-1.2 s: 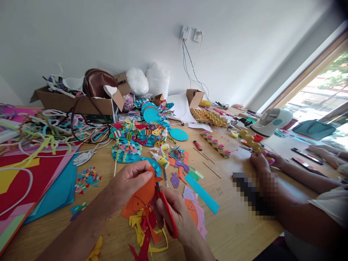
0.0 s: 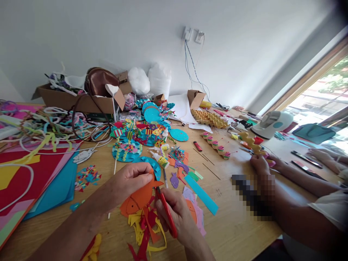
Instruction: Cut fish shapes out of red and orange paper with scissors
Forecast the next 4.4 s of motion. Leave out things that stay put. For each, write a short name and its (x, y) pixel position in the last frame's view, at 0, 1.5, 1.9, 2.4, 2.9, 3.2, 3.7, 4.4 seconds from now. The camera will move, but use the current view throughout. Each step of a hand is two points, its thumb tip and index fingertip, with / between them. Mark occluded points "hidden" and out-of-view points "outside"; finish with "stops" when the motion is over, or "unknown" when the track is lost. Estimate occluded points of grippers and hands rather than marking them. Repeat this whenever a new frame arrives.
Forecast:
red-handled scissors: (166, 208) (165, 216) (174, 223) (175, 237) (158, 184) (155, 175) (173, 154) (158, 154)
orange paper fish: (139, 199) (127, 209) (126, 204) (121, 197) (130, 195) (128, 188) (139, 140) (128, 144)
left hand: (155, 176)/(147, 185) (148, 191)/(137, 197) (144, 189)/(132, 198) (136, 185)/(136, 183) (138, 191)/(152, 170) (135, 184)/(149, 161) (128, 142)/(138, 149) (124, 145)/(131, 148)
right hand: (153, 198)/(163, 214) (153, 214)/(169, 226) (170, 229)/(173, 241) (166, 243)/(176, 250) (137, 196)/(145, 187) (139, 185)/(146, 179) (153, 149)/(162, 153) (138, 159)/(144, 160)

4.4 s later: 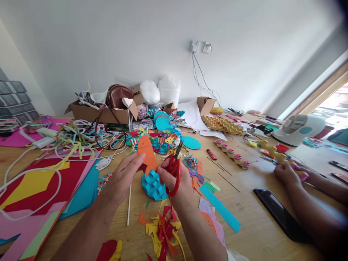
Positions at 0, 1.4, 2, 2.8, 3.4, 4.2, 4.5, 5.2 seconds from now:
red-handled scissors: (175, 164) (170, 199) (171, 200) (173, 202) (174, 205) stops
orange paper fish: (147, 154) (141, 154) (142, 154) (145, 155) (148, 159) (151, 163) (152, 163) (154, 166)
left hand: (144, 155)/(149, 157) (154, 167)/(154, 172) (155, 169)/(154, 174) (153, 169)/(153, 172) (156, 172)/(155, 177) (154, 173)/(155, 179) (155, 173)/(154, 181) (156, 176)/(157, 183)
right hand: (157, 168)/(162, 169) (154, 195)/(171, 208) (154, 199)/(174, 210) (156, 199)/(175, 212) (158, 199)/(177, 214) stops

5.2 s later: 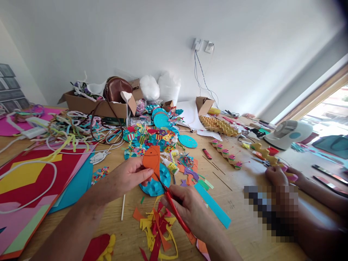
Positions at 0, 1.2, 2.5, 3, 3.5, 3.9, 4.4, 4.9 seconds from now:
orange paper fish: (152, 162) (154, 160) (152, 163) (152, 163) (154, 166) (155, 166) (154, 167) (155, 169)
left hand: (154, 171)/(155, 179) (159, 165)/(160, 168) (159, 167)/(155, 179) (161, 169)/(155, 179) (164, 173)/(157, 182) (162, 171)/(156, 182) (159, 168)/(155, 179) (162, 170)/(154, 180)
right hand: (157, 195)/(174, 209) (155, 196)/(169, 208) (160, 188)/(159, 204) (158, 188)/(163, 206) (158, 189)/(164, 206) (159, 190)/(167, 207) (158, 195)/(162, 207) (159, 193)/(161, 204)

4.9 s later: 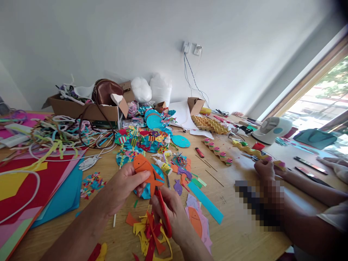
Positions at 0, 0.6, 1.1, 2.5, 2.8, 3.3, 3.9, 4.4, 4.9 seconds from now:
orange paper fish: (145, 171) (145, 172) (147, 175) (147, 182) (148, 179) (151, 181) stops
left hand: (152, 172)/(145, 183) (152, 173)/(146, 183) (154, 177)/(149, 185) (154, 178)/(147, 188) (156, 176)/(153, 183) stops
right hand: (151, 195)/(152, 206) (151, 195)/(160, 211) (152, 193)/(155, 211) (151, 200)/(162, 215) (153, 199)/(163, 213) (155, 195)/(158, 212) (156, 200)/(165, 213) (155, 200)/(161, 213) (154, 197)/(158, 211)

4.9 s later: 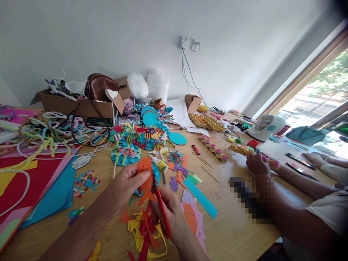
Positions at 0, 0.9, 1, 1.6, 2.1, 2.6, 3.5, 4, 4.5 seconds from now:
orange paper fish: (146, 178) (145, 179) (145, 179) (144, 182) (144, 183) (145, 185) (147, 188) (146, 187) (146, 192)
right hand: (148, 194)/(153, 208) (148, 194)/(153, 211) (148, 195)/(154, 210) (149, 194)/(158, 211) (150, 195)/(158, 211) (150, 196)/(160, 210) (151, 195)/(159, 211) stops

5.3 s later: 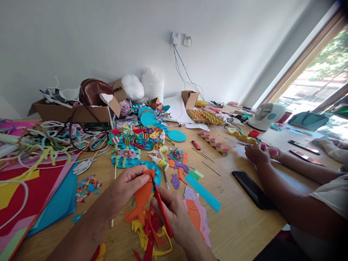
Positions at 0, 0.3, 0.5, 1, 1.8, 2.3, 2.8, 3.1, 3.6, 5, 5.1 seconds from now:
red-handled scissors: (161, 205) (161, 205) (161, 205) (161, 205) (165, 214) (171, 229) (174, 234) (173, 233) (174, 233) (170, 196) (168, 188)
orange paper fish: (142, 195) (141, 195) (141, 195) (141, 197) (139, 207) (135, 219) (132, 225) (131, 224) (131, 223) (141, 183) (144, 185)
left hand: (152, 175)/(150, 184) (150, 176)/(148, 183) (148, 176)/(148, 181) (153, 176)/(149, 186) (154, 186)/(145, 195) (154, 204)/(146, 211) (152, 211)/(141, 213) (151, 211)/(140, 213) (150, 210)/(141, 214) (146, 172)/(145, 173) (147, 172)/(145, 173)
right hand: (149, 196)/(158, 212) (150, 196)/(157, 212) (149, 197)/(158, 211) (150, 197)/(157, 211) (152, 205)/(163, 221) (154, 226)/(171, 236) (158, 233)/(176, 241) (157, 232)/(176, 241) (158, 231)/(178, 238) (155, 203)/(157, 200) (154, 190)/(155, 191)

